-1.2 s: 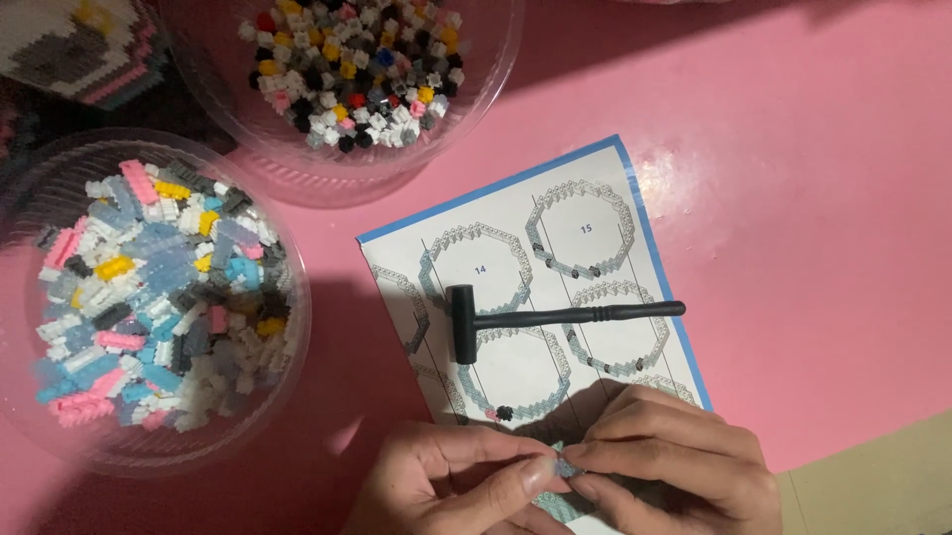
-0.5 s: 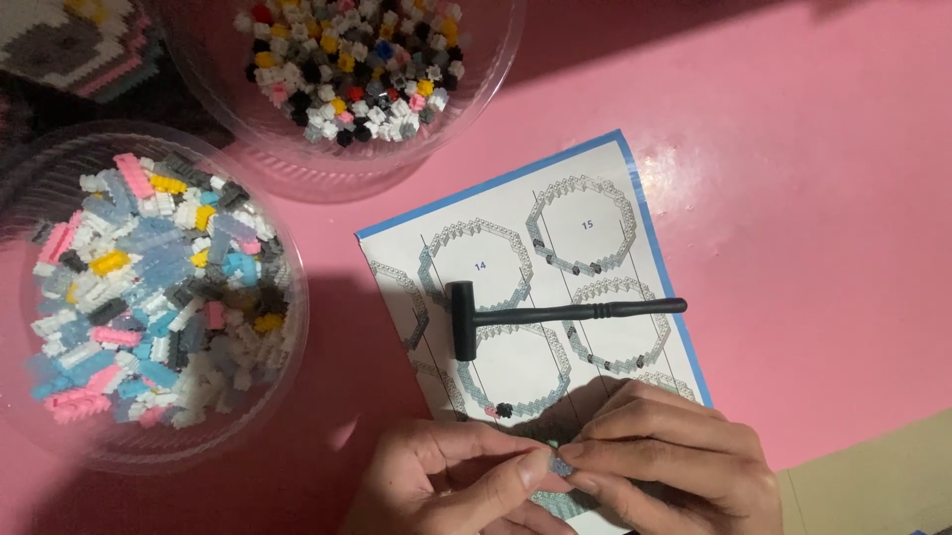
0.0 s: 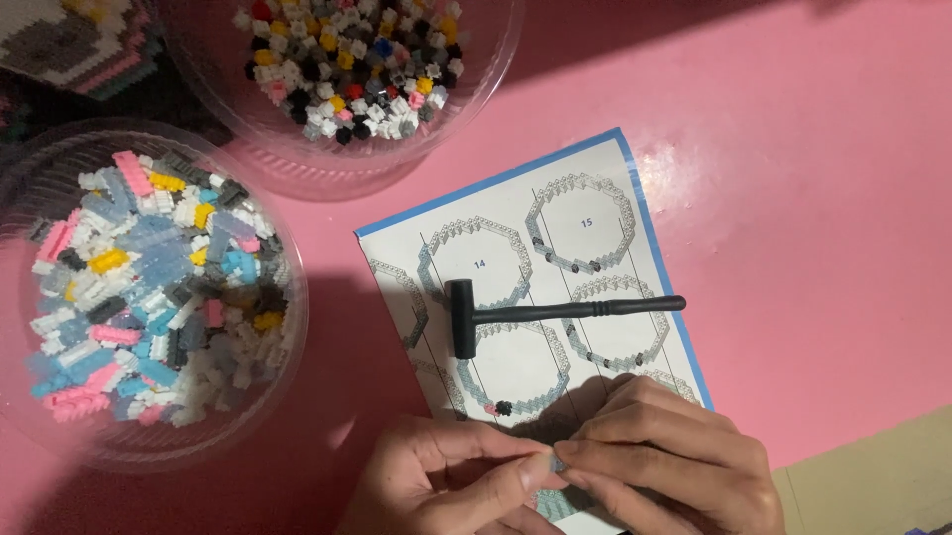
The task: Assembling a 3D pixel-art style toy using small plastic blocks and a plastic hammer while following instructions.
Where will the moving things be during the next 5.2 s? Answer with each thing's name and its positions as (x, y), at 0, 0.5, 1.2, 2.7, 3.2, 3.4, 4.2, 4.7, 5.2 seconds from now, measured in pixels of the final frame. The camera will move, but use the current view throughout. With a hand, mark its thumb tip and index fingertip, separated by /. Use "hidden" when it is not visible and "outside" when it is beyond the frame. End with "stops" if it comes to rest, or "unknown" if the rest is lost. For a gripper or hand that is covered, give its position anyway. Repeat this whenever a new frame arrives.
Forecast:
small blue-gray block piece: (558, 464) (564, 476) (546, 475) (586, 423) (550, 428) (516, 432) (511, 427) stops
left hand: (545, 464)/(560, 467) (557, 475)/(563, 467) (565, 485)/(566, 486) (555, 485)/(542, 411) (487, 466)/(498, 414) (481, 445)/(493, 408) (486, 425)/(492, 404) (486, 423)/(493, 403) (472, 424)/(497, 404)
right hand: (570, 471)/(554, 453) (557, 487)/(560, 463) (570, 499)/(580, 472) (612, 464)/(616, 416) (562, 451)/(557, 422) (534, 454)/(525, 427) (528, 445)/(518, 418) (532, 441)/(515, 415) (528, 433)/(515, 410)

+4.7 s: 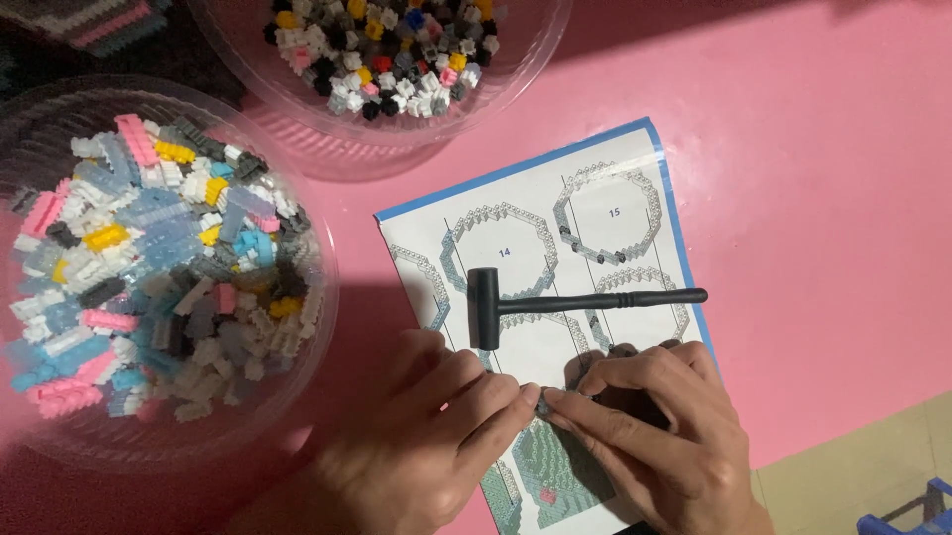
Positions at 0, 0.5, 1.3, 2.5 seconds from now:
left hand: (522, 401)/(529, 381) (509, 402)/(533, 382) (512, 442)/(523, 400) (547, 441)/(556, 386)
right hand: (565, 421)/(547, 394) (560, 412)/(548, 389) (559, 426)/(552, 393) (602, 444)/(598, 402)

